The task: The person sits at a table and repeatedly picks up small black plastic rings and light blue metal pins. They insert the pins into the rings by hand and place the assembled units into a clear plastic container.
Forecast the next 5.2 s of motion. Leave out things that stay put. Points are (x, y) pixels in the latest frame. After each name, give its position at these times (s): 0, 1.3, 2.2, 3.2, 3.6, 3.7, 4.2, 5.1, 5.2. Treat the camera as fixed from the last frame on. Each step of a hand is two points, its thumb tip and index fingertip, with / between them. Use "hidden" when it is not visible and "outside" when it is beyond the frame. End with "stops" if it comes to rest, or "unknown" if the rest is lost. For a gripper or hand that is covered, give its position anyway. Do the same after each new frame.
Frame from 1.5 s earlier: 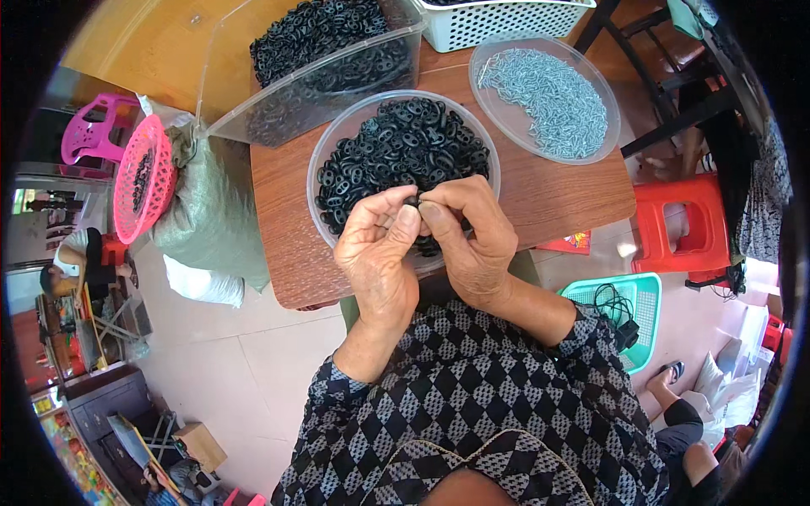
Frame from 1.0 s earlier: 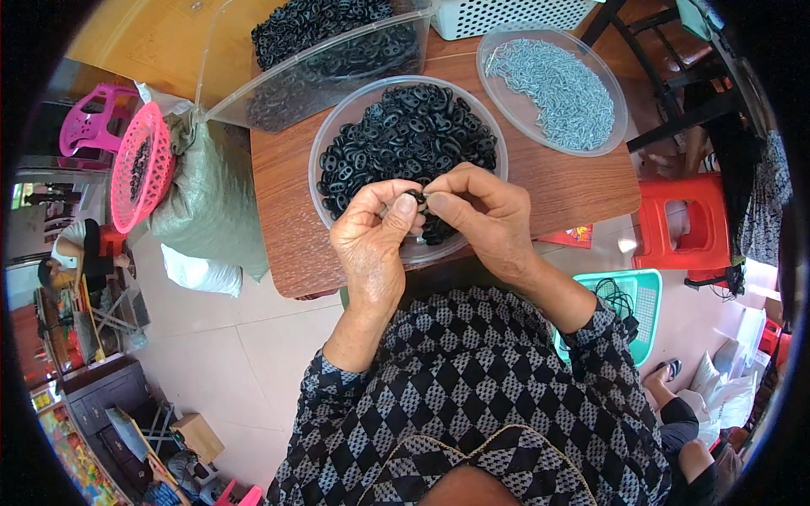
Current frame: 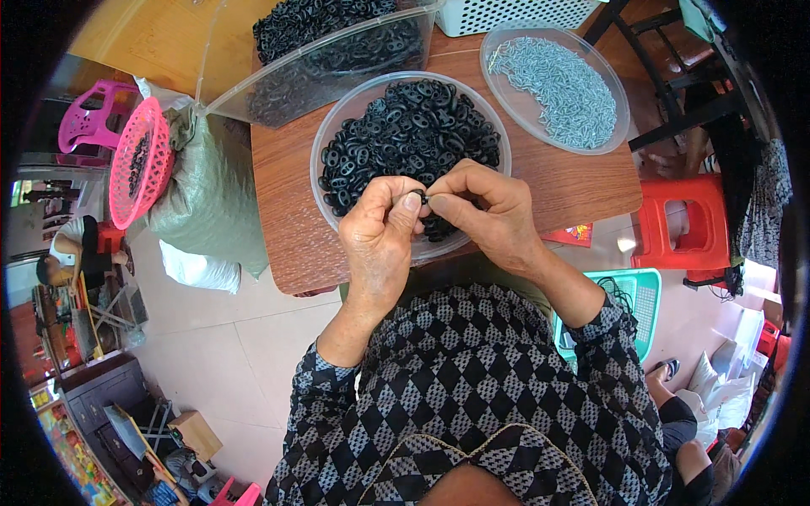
small black plastic insert: (419, 196) (421, 201) (414, 192) (370, 179) (370, 194) (370, 194) (367, 197) (398, 187) (401, 184)
small metal pin: (428, 196) (429, 199) (420, 188) (375, 174) (374, 188) (374, 189) (372, 190) (400, 180) (406, 176)
left hand: (416, 193)/(423, 191) (418, 197)/(424, 193) (411, 191)/(417, 183) (364, 179)/(370, 162) (365, 189)/(369, 182) (364, 190)/(368, 183) (363, 194)/(365, 186) (392, 183)/(395, 171) (397, 183)/(400, 169)
right hand: (438, 203)/(437, 202) (438, 203)/(438, 204) (431, 195)/(436, 191) (666, 481)/(685, 464) unknown

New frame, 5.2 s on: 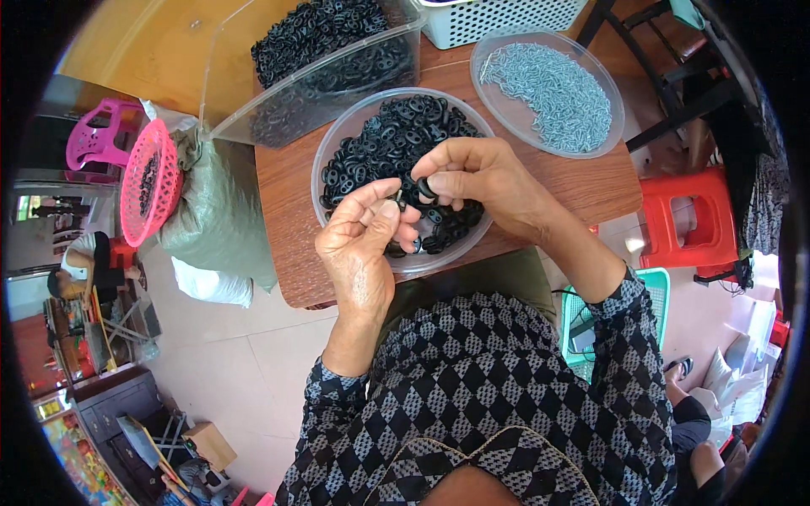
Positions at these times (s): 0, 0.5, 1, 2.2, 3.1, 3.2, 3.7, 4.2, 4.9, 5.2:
small black plastic insert: (396, 201) (402, 195) (400, 195) (414, 204) (413, 200) (413, 200) (413, 198) stops
left hand: (392, 201)/(394, 187) (396, 195)/(398, 187) (390, 196)/(394, 187) (408, 200)/(399, 179) (409, 205)/(400, 180) (408, 204)/(399, 179) (409, 202)/(401, 177) (407, 199)/(400, 176) (411, 194)/(407, 172) (413, 195)/(408, 172)

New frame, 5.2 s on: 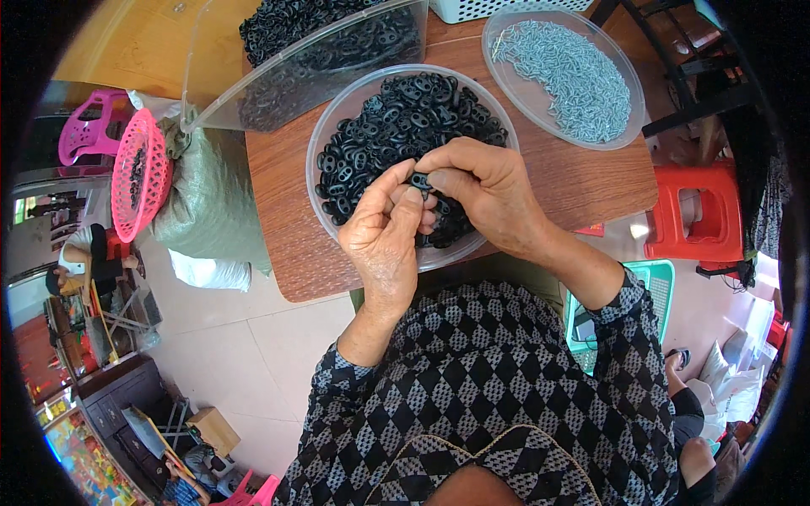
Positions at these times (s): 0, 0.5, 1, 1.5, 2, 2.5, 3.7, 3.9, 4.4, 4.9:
small black plastic insert: (419, 188) (421, 184) (419, 187) (422, 190) (427, 190) (428, 191) (427, 204) (429, 205) (423, 200) (423, 200)
black oval plastic ring: (420, 181) (422, 176) (419, 180) (422, 184) (428, 184) (430, 185) (427, 197) (429, 198) (423, 191) (424, 193)
left hand: (414, 188)/(408, 162) (415, 186)/(410, 161) (410, 182)/(415, 167) (413, 185)/(416, 171) (421, 192)/(420, 167) (424, 198)/(417, 166) (419, 206)/(418, 179) (419, 207)/(420, 182) (413, 205)/(410, 175) (416, 204)/(407, 174)
right hand: (437, 169)/(427, 168) (439, 184)/(428, 171) (435, 200)/(423, 173) (434, 206)/(433, 176) (445, 200)/(440, 175) (442, 204)/(439, 174) (440, 188)/(435, 194) (442, 189)/(436, 195) (440, 209)/(434, 190) (436, 216)/(435, 184)

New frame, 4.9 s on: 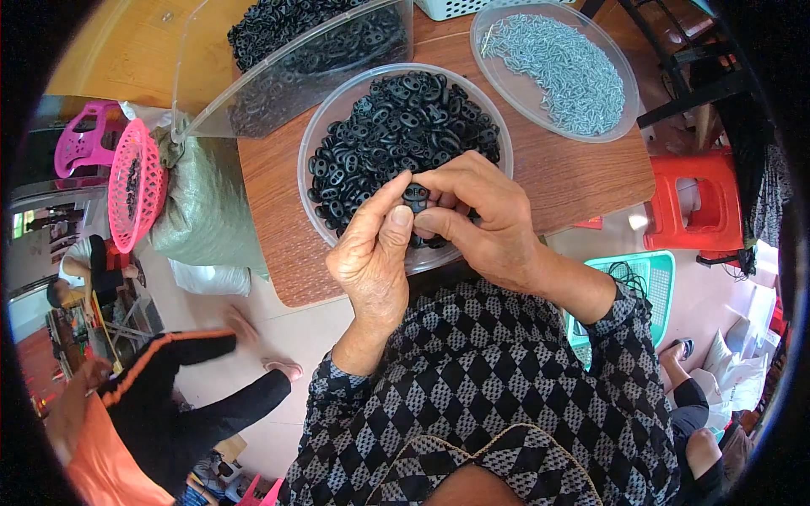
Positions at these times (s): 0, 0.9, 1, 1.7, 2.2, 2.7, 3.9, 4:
small black plastic insert: (415, 202) (415, 205) (416, 205) (426, 199) (485, 43) hidden hidden hidden
black oval plastic ring: (415, 195) (415, 199) (416, 200) (426, 196) (485, 41) hidden hidden hidden
left hand: (407, 207)/(398, 176) (412, 214)/(399, 185) (412, 214)/(400, 185) (411, 207)/(408, 180) (447, 266)/(453, 251) outside/(585, 504) (435, 458)/(442, 439) (438, 411)/(436, 397)
right hand: (428, 218)/(426, 186) (426, 219)/(427, 189) (426, 219)/(429, 189) (437, 209)/(440, 186) (495, 56)/(492, 38) outside (458, 202)/(452, 191) (462, 200)/(456, 188)

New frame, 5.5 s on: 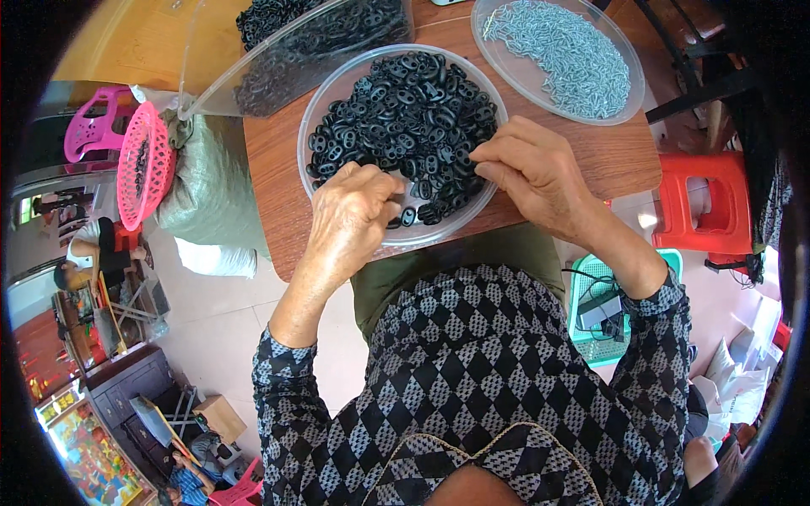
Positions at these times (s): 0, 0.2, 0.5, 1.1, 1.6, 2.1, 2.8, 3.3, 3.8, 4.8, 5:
black oval plastic ring: hidden hidden hidden (394, 197) (390, 185) (385, 190) (396, 189) (393, 164) (432, 150) hidden hidden
left hand: (395, 210)/(396, 192) (404, 220)/(405, 203) (398, 211)/(404, 193) (388, 199)/(376, 171) (382, 190)/(375, 170) (377, 191)/(376, 175) (385, 191)/(376, 175) (383, 170)/(371, 150) (402, 198)/(397, 186) (399, 196)/(395, 179) (409, 203)/(407, 187)
right hand: (485, 169)/(482, 155) (479, 175)/(478, 162) (476, 178)/(474, 165) (416, 198)/(408, 187) (407, 190)/(401, 181) (408, 194)/(400, 182) (407, 186)/(397, 182) (405, 162)/(397, 159) (442, 150)/(436, 142) (442, 163)/(444, 158) (446, 165)/(449, 158)

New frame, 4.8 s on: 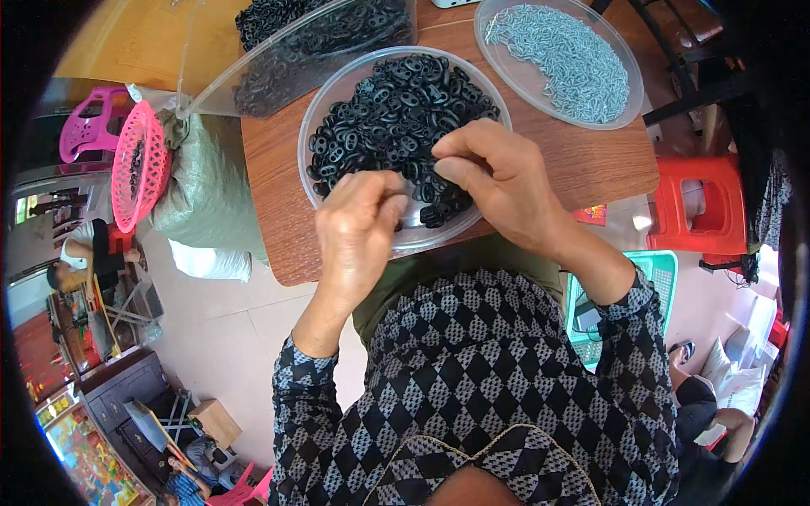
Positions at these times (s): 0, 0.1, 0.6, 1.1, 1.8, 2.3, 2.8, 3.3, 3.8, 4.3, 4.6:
small black plastic insert: hidden hidden hidden hidden hidden (376, 208) (388, 209) (386, 206) (383, 203) (370, 196) (374, 184)
left hand: (401, 199)/(396, 182) (410, 207)/(408, 191) (408, 195)/(418, 182) (411, 201)/(418, 180) (391, 198)/(394, 189) (371, 201)/(372, 203) (385, 203)/(383, 203) (381, 200)/(380, 200) (376, 200)/(377, 199) (359, 185)/(362, 189) (360, 171)/(367, 177)
right hand: (445, 168)/(447, 162) (448, 169)/(452, 162) (458, 163)/(462, 156) (472, 142)/(471, 128) (469, 151)/(462, 142) (442, 220)/(434, 219) (440, 232)/(439, 222) (430, 228)/(432, 220) (418, 248)/(423, 230) (418, 252)/(420, 242) (414, 232)/(429, 231)

